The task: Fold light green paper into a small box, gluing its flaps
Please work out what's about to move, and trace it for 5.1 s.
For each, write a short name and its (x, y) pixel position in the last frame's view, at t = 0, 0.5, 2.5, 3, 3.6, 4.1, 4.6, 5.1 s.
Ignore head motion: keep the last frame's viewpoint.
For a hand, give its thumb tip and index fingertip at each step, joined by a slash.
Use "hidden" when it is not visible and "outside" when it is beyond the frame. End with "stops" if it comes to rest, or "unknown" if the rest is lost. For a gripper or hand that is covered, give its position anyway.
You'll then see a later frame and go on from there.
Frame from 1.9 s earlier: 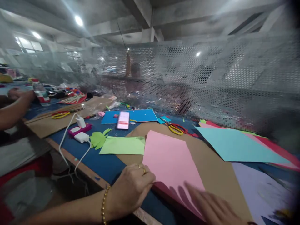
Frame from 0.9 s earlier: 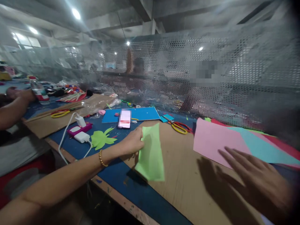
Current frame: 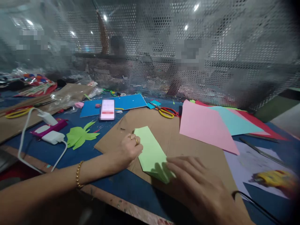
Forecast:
light green creased paper: (152, 153) (158, 150) (158, 149) (159, 153) (158, 153) (156, 148) (162, 147) (169, 151)
left hand: (140, 149)/(137, 152) (153, 165)/(151, 168) (150, 170)/(152, 164) (149, 172)/(154, 167) (166, 177)/(158, 164) (163, 172)/(161, 168) (164, 169)/(165, 172) (163, 156)/(167, 146)
right hand: (172, 178)/(163, 167) (182, 160)/(183, 166) unknown

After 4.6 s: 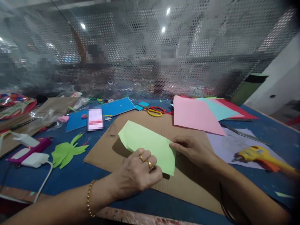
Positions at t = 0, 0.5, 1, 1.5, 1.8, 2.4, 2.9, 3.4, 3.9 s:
light green creased paper: (149, 146) (154, 149) (160, 150) (154, 173) (156, 175) (162, 177) (158, 171) (155, 164) (153, 165)
left hand: (155, 167)/(156, 170) (152, 155)/(154, 144) (141, 154)/(150, 148) (156, 200)/(157, 190) (162, 202)/(160, 209) (158, 194)/(153, 184) (177, 202)/(174, 167) (149, 165)/(148, 164) (147, 164)/(145, 163)
right hand: (169, 144)/(170, 151) (169, 152)/(181, 154) (176, 136)/(183, 146) (170, 137)/(175, 146) (173, 136)/(179, 145) (171, 137)/(175, 144) (175, 131)/(173, 133) (171, 137)/(170, 134) (166, 136)/(168, 140)

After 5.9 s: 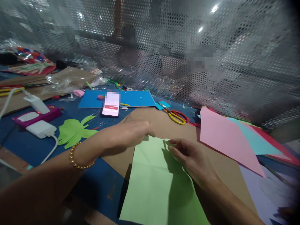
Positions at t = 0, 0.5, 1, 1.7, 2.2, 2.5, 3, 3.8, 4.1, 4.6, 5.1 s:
light green creased paper: (159, 178) (157, 177) (162, 180) (165, 187) (169, 189) (172, 190) (172, 190) (164, 180) stops
right hand: (169, 147)/(168, 144) (171, 147)/(167, 143) (176, 144)/(170, 142) (181, 143)/(179, 142) (183, 147)/(188, 152) (183, 147)/(182, 139) (182, 147)/(182, 138) (176, 150)/(172, 150) (170, 150)/(166, 145) (169, 153)/(167, 143) (171, 152)/(167, 146)

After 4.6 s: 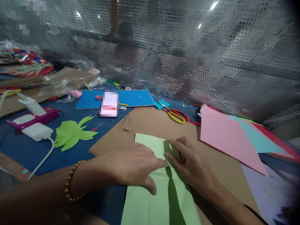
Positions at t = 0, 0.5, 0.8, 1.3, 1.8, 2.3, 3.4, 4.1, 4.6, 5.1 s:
light green creased paper: (161, 180) (161, 181) (161, 183) (155, 181) (157, 185) (155, 184) (160, 190) (170, 192) (169, 190) (169, 180)
left hand: (156, 196)/(165, 169) (154, 194)/(165, 168) (155, 195)/(162, 172) (136, 139)/(131, 147) (148, 144)/(143, 139) (146, 147)/(145, 128) (143, 167)/(136, 131) (169, 169)/(164, 141) (151, 160)/(164, 154) (151, 160)/(163, 154)
right hand: (169, 153)/(166, 143) (170, 152)/(167, 146) (170, 152)/(167, 146) (170, 152)/(168, 149) (169, 151)/(169, 151) (171, 151)/(161, 143) (170, 156)/(154, 147) (166, 158)/(160, 154) (167, 157)/(165, 158) (175, 155)/(168, 157)

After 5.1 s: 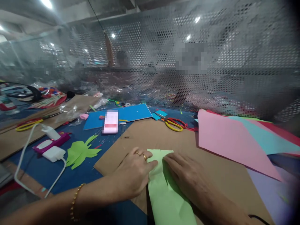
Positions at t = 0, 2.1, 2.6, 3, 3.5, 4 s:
light green creased paper: (166, 191) (164, 202) (168, 159) (164, 183) (166, 193) (161, 186)
yellow hot glue gun: hidden outside (262, 167) (209, 130) (204, 132) (197, 144)
left hand: (148, 171)/(159, 163) (160, 175)/(165, 166) (165, 170)/(165, 162) (160, 172)/(166, 166) (157, 170)/(166, 165) (158, 174)/(165, 161)

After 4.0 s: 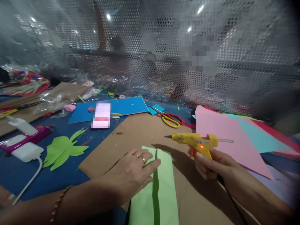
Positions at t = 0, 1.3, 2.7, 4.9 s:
light green creased paper: (156, 189) (156, 190) (153, 195) (153, 194)
yellow hot glue gun: (198, 144) (188, 154) (180, 153) hidden
left hand: (152, 175)/(160, 161) (148, 174)/(150, 166) (133, 169)/(151, 160) (137, 165)/(150, 156)
right hand: (194, 151)/(193, 162) (185, 163)/(181, 160) (178, 162)/(177, 166) unknown

